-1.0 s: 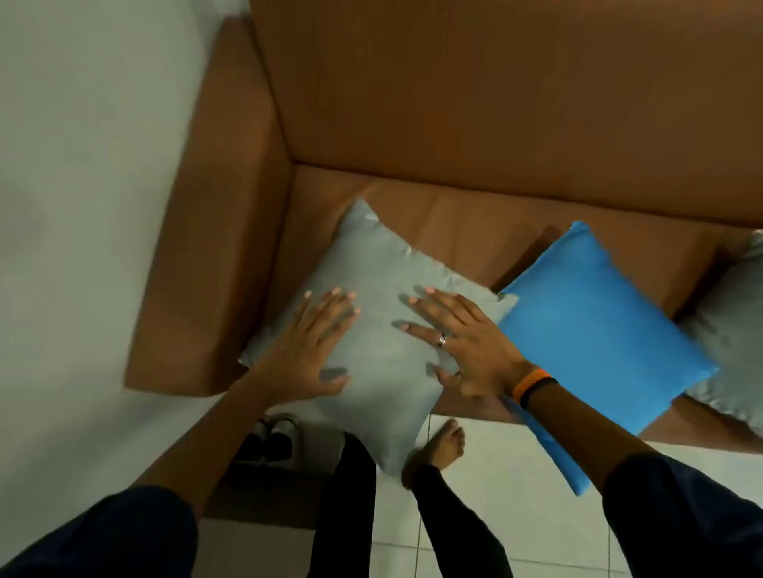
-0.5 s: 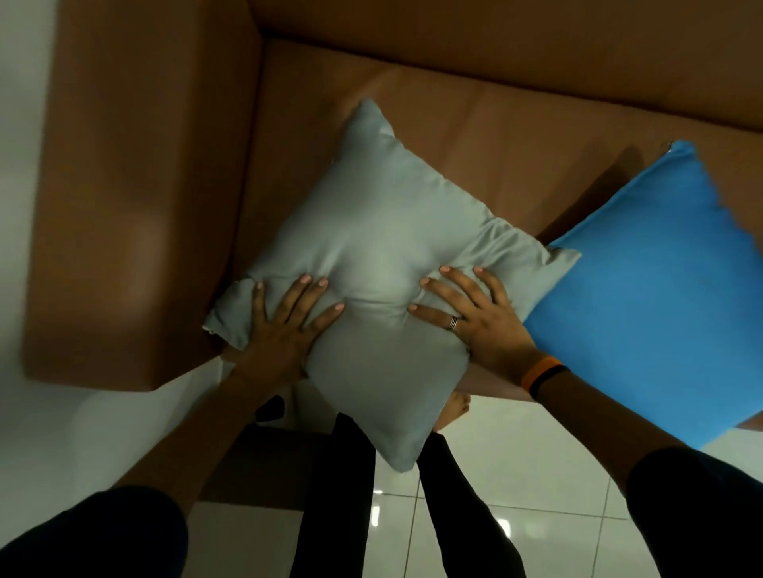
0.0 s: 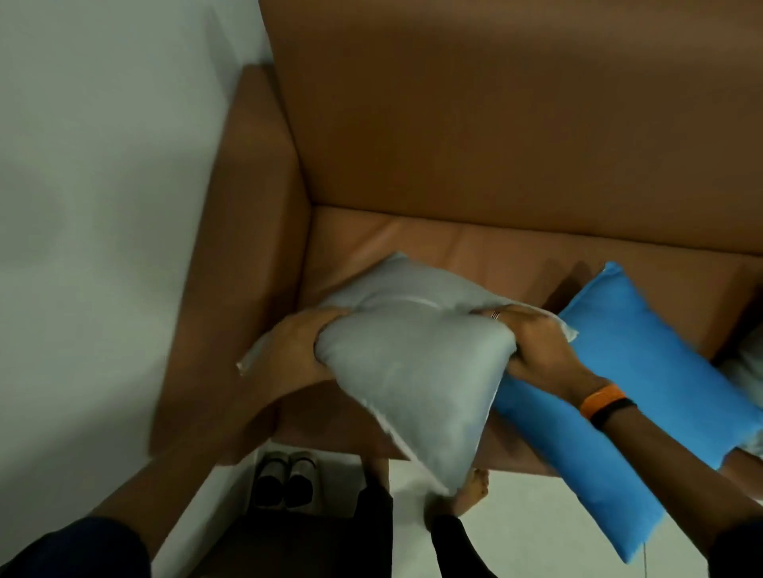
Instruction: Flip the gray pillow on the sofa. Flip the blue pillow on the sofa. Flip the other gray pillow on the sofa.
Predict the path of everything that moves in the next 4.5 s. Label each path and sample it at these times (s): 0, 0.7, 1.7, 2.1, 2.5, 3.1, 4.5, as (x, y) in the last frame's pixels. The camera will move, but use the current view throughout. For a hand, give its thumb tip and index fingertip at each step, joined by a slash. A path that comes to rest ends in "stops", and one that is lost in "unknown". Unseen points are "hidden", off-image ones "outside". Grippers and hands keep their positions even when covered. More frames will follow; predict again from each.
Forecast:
gray pillow with cream floral side: (411, 352) (392, 171) (347, 176) (347, 176) (347, 176) (347, 176) hidden
blue pillow with navy patterned side: (632, 387) (632, 387) (632, 387) (631, 393) (693, 364) (685, 193) (708, 222)
gray pillow with white edging: (749, 369) (749, 369) (749, 369) (749, 369) (749, 369) (749, 369) outside
left hand: (323, 321)/(306, 297) (328, 166)/(309, 127) (570, 471)/(569, 395) (561, 416)/(559, 387) (535, 315)/(506, 304) (623, 183)/(599, 151) outside/(753, 393)
right hand: (488, 350)/(478, 322) (471, 157)/(470, 116) (685, 481)/(675, 410) (678, 422)/(656, 398) outside outside/(762, 170) outside

